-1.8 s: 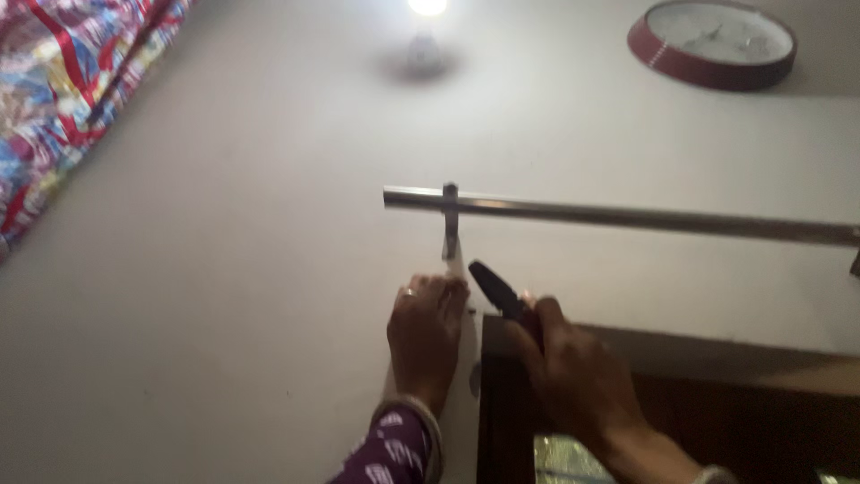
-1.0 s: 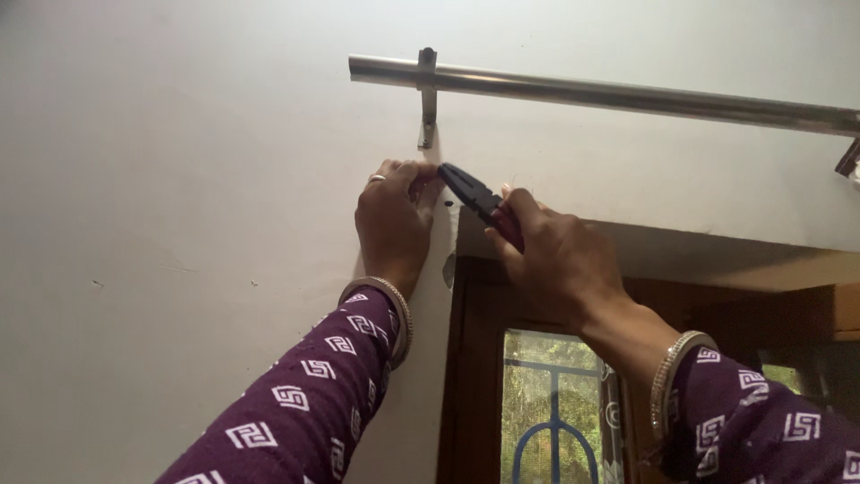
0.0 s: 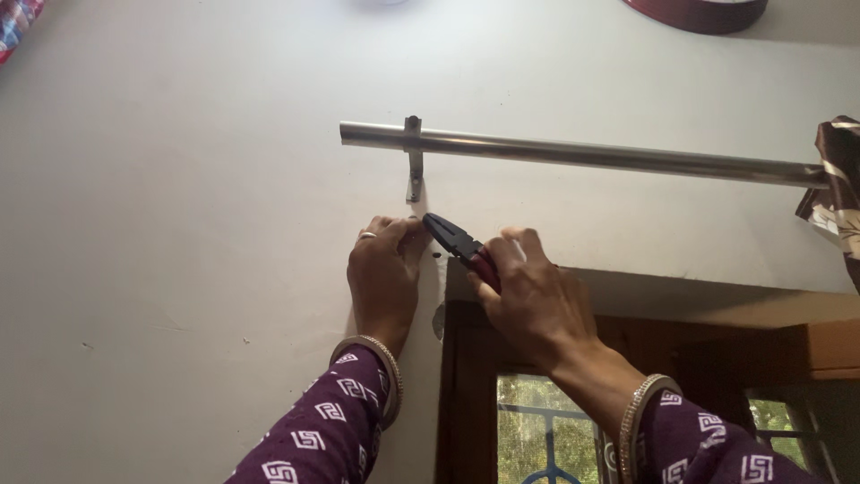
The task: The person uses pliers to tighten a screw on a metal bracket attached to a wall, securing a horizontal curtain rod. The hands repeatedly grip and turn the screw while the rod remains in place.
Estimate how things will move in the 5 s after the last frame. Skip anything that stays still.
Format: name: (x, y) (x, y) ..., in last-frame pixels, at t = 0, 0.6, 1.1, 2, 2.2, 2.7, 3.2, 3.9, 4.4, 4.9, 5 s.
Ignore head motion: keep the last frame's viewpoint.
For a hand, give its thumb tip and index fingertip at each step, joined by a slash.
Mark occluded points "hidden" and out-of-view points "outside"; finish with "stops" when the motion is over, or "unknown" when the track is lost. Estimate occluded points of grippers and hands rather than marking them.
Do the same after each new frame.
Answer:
right hand: (471, 276)/(491, 257) (476, 276)/(486, 228) (468, 281)/(485, 236) (465, 282)/(482, 235) (466, 282)/(483, 236) (460, 281)/(480, 234) (465, 280)/(481, 233) (460, 280)/(479, 234) (464, 283)/(479, 241) (467, 280)/(481, 235) (469, 286)/(482, 242)

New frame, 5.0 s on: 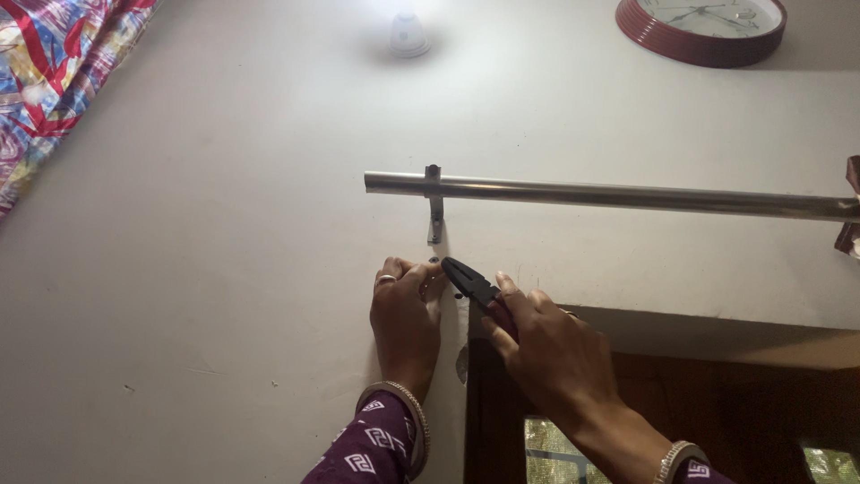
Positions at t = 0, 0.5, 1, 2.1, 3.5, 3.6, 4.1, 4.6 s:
pliers with black jaws and red handles: (489, 297) (488, 295) (487, 293) (487, 297) (478, 280) stops
right hand: (488, 330)/(500, 285) (480, 325)/(498, 276) (485, 323)/(498, 276) (488, 328)/(498, 279) (480, 305)/(460, 254) (480, 302)/(462, 251) stops

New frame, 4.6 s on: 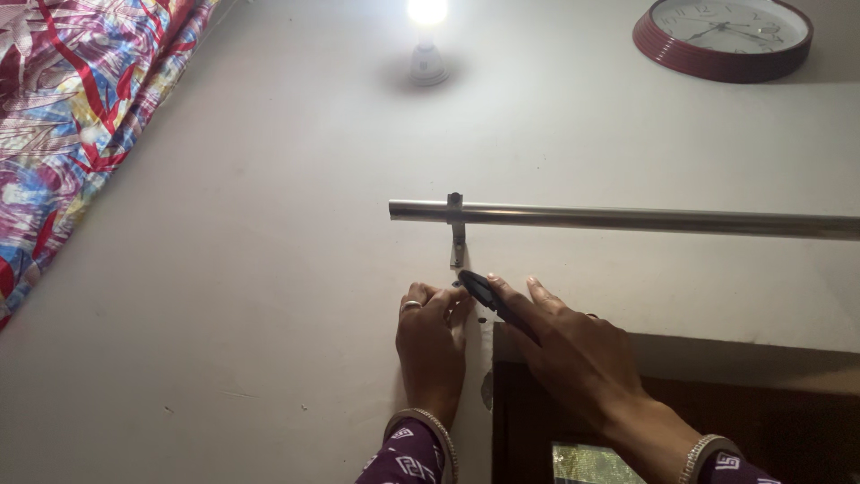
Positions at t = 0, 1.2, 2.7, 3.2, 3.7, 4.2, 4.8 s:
pliers with black jaws and red handles: (503, 305) (503, 301) (489, 298) (484, 298) stops
right hand: (503, 322)/(485, 276) (498, 317)/(491, 275) (493, 317)/(488, 273) (488, 318)/(481, 274) stops

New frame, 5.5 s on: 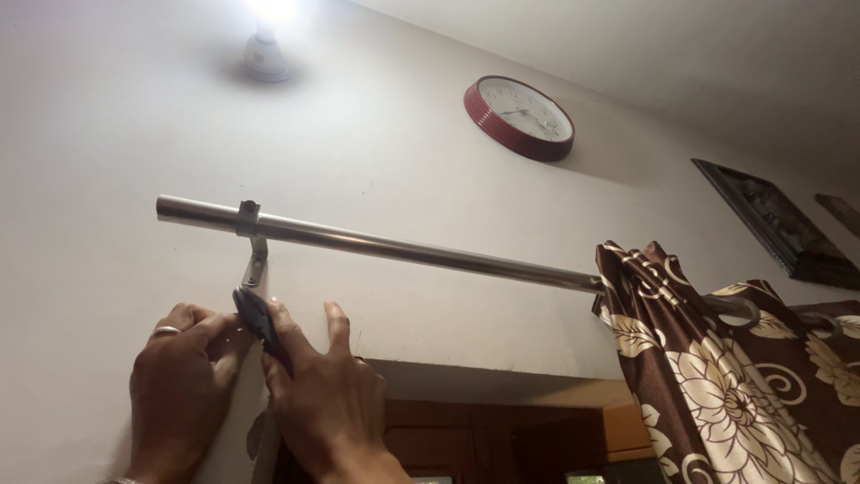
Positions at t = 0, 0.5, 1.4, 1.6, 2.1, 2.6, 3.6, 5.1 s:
right hand: (265, 359)/(276, 307) (265, 354)/(290, 320) (298, 359)/(311, 353) (308, 366)/(316, 365) (300, 364)/(309, 366) (298, 362)/(311, 352) (295, 366)/(302, 348) (300, 362)/(308, 354)

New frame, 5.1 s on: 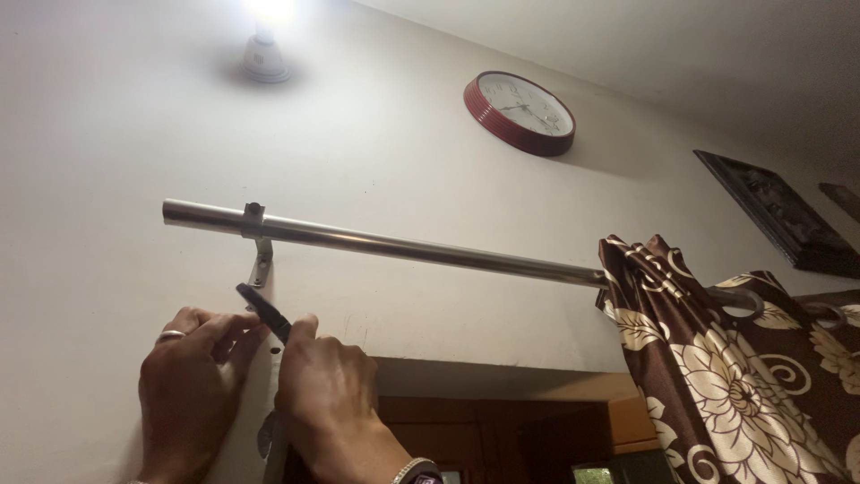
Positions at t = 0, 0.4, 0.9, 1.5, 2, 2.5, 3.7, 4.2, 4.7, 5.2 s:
right hand: (306, 362)/(314, 353) (312, 374)/(325, 363) (303, 359)/(300, 362) (296, 361)/(312, 367) (314, 358)/(322, 372) (316, 362)/(323, 380) (299, 365)/(317, 369) (296, 357)/(312, 375) (295, 353)/(313, 357) (299, 362)/(314, 376)

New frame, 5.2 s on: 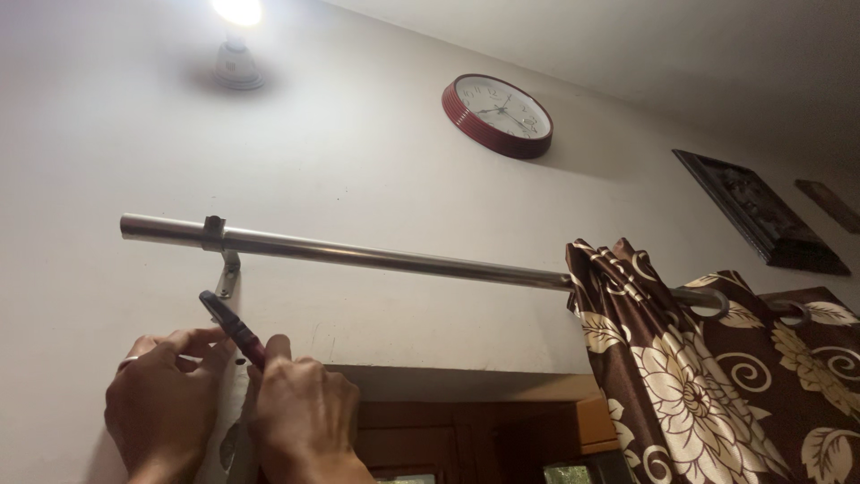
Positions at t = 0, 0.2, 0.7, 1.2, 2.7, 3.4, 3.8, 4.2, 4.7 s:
pliers with black jaws and red handles: (245, 337) (240, 335) (246, 337) (248, 344) (248, 353) (262, 355) stops
right hand: (262, 368)/(278, 382) (254, 360)/(272, 370) (262, 362)/(277, 374) (268, 374)/(281, 388) (262, 379)/(281, 391) (270, 376)/(284, 387) (274, 375)/(290, 387) (285, 377)/(296, 390) (284, 395)/(294, 401)

